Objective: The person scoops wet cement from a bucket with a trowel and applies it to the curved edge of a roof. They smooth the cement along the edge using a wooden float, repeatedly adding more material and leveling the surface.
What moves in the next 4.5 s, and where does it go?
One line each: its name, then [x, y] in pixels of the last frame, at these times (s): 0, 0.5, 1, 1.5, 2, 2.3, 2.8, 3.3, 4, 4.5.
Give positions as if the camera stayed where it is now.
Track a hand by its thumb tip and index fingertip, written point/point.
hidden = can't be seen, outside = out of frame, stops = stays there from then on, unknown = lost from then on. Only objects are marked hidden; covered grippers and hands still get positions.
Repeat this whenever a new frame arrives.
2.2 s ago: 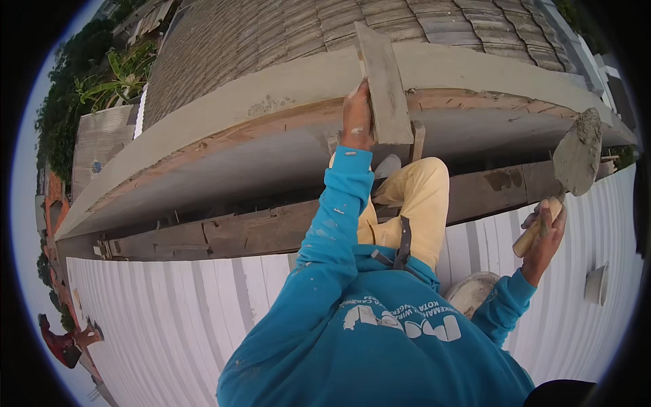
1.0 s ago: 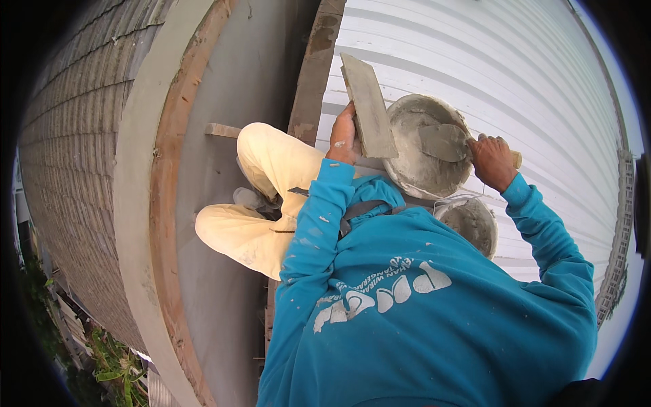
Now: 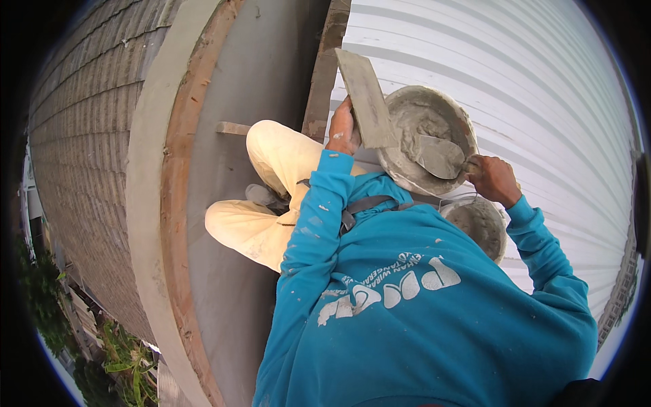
rectangular wooden float: [366, 100] [350, 101] [340, 96] [391, 110] [410, 100] [392, 92] [329, 83] [190, 228] [151, 303] [142, 248]
metal trowel with wooden handle: [450, 160] [447, 163] [456, 152] [471, 140] [492, 150] [493, 159] [438, 163] [386, 230] [386, 230] hidden
left hand: [353, 93]/[368, 90] [335, 94]/[349, 90] [325, 91]/[340, 88] [379, 108]/[389, 105] [402, 98]/[408, 80] [386, 94]/[393, 79] [321, 94]/[329, 76] [190, 239]/[178, 223] [149, 304]/[158, 312] [141, 244]/[145, 255]
right hand: [468, 178]/[470, 164] [463, 182]/[465, 166] [476, 177]/[477, 161] [476, 178]/[484, 161] [491, 182]/[498, 169] [501, 184]/[505, 175] [477, 148]/[472, 137] [417, 97]/[406, 83] [286, 118]/[265, 114] [282, 130]/[265, 127]

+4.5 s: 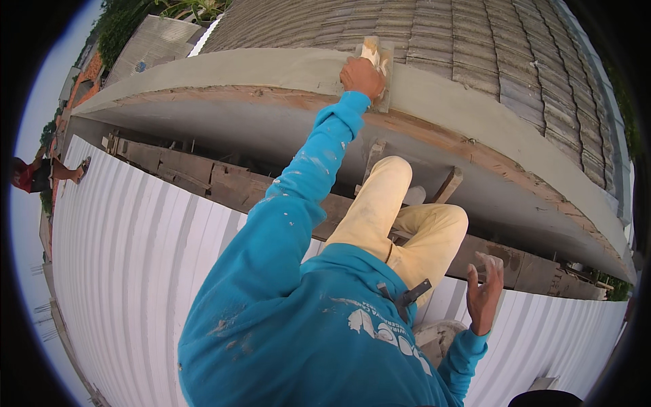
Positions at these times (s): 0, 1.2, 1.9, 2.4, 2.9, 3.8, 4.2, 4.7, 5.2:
rectangular wooden float: [375, 71] [239, 75] [484, 125] [562, 181] [424, 58] [369, 65] [206, 75] [330, 67] [442, 90]
left hand: [381, 72]/[366, 70] [242, 70]/[227, 73] [491, 124]/[475, 116] [563, 174]/[557, 167] [431, 60]/[409, 56] [357, 67]/[340, 62] [209, 67]/[199, 75] [330, 67]/[312, 66] [438, 89]/[422, 83]
right hand: [474, 269]/[480, 257] [468, 254]/[471, 246] [474, 261]/[479, 252] [502, 269]/[503, 264] [498, 244]/[496, 242] [461, 170]/[462, 166] [457, 185]/[457, 179] [449, 175]/[450, 171] [482, 200]/[483, 198]

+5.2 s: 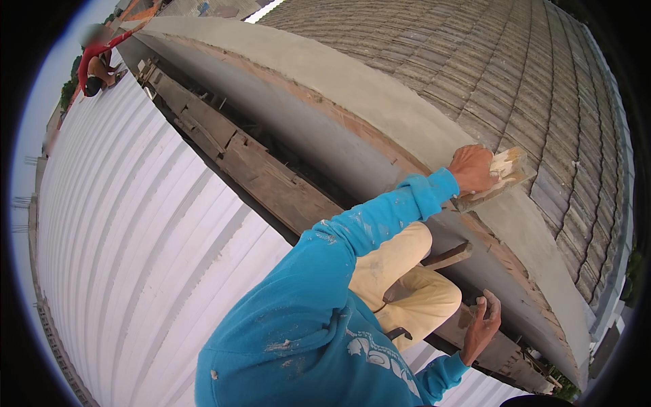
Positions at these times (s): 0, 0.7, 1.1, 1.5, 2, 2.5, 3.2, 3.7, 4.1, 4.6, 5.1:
rectangular wooden float: [493, 178] [287, 55] [445, 151] [527, 249] [521, 204] [548, 236] [551, 269] [560, 270] [494, 189] [553, 264] [567, 305]
left hand: [491, 176]/[478, 162] [298, 48]/[279, 55] [450, 150]/[431, 137] [529, 242]/[519, 232] [520, 191]/[523, 195] [549, 229]/[535, 215] [485, 259]/[481, 250] [412, 234]/[412, 230] [416, 232]/[416, 228] [413, 227]/[413, 223] [411, 229]/[411, 225]
right hand: [484, 296]/[485, 292] [471, 270]/[474, 265] [467, 278]/[470, 271] [481, 308]/[484, 302] [491, 268]/[487, 251] [520, 267]/[541, 270] [550, 278]/[556, 284] [556, 282]/[568, 287] [481, 204]/[504, 199] [544, 275]/[556, 278] [564, 310]/[567, 317]

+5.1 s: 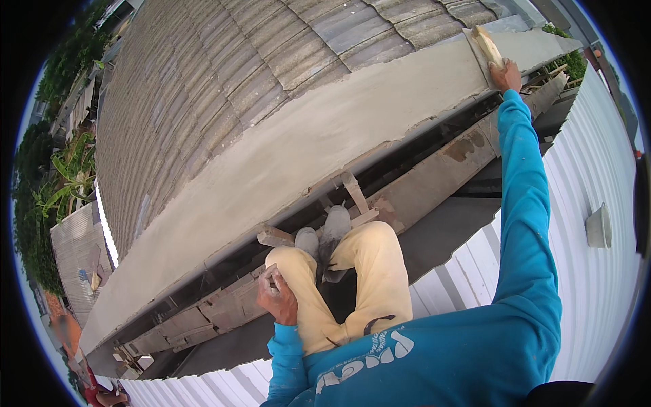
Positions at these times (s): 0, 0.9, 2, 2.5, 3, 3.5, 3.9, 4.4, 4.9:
rectangular wooden float: [486, 56] [180, 234] [154, 270] [260, 169] [247, 167] [355, 112] [155, 287] [282, 126] [495, 58]
left hand: [275, 271]/[274, 266] [288, 266]/[282, 260] [285, 262]/[286, 255] [294, 256]/[288, 250] [292, 253]/[287, 247] [291, 255]/[287, 251] [294, 252]/[291, 248] [287, 253]/[283, 250] [286, 259]/[283, 256]
right hand: [490, 63]/[502, 61] [192, 254]/[194, 232] [170, 276]/[177, 253] [266, 187]/[284, 164] [260, 191]/[267, 161] [358, 127]/[384, 110] [165, 298]/[168, 277] [316, 143]/[292, 135] [498, 62]/[493, 64]

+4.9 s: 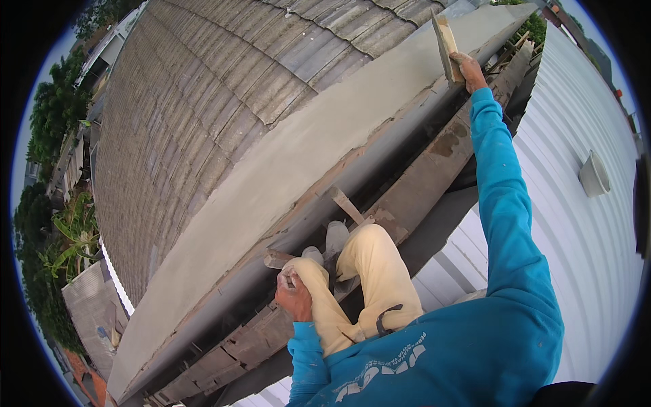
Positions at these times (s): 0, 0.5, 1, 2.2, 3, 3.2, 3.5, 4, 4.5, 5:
rectangular wooden float: [447, 48] [354, 91] [447, 50] [215, 230] [416, 40] [385, 69] [277, 137] [158, 300] [151, 306] [240, 182]
left hand: [293, 272]/[290, 270] [296, 270]/[293, 267] [296, 272]/[294, 271] [294, 261]/[292, 259] [246, 406]/outside outside outside outside stops
right hand: [450, 50]/[446, 54] [365, 97]/[372, 76] [448, 51]/[456, 48] [224, 237]/[231, 208] [419, 48]/[424, 47] [382, 69]/[391, 72] [277, 146]/[292, 130] [159, 307]/[166, 292] [154, 315]/[160, 297] [243, 193]/[255, 172]

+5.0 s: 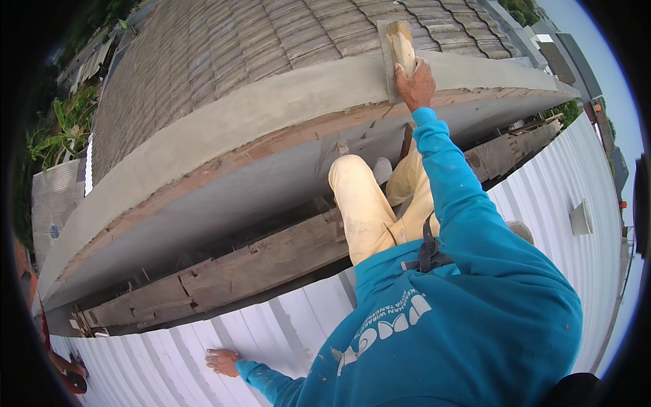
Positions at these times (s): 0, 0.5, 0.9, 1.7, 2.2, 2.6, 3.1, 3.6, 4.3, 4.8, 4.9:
rectangular wooden float: [399, 59] [364, 124] [404, 81] [215, 128] [396, 70] [212, 129] [181, 139] [324, 81] [110, 199] [117, 150] [160, 100]
right hand: [397, 67]/[415, 60] [373, 135]/[388, 116] [407, 83]/[421, 78] [220, 135]/[236, 119] [394, 70]/[410, 69] [209, 133]/[227, 120] [183, 143]/[199, 128] [318, 83]/[340, 75] [107, 203]/[113, 190] [113, 145]/[123, 146] [172, 88]/[169, 92]

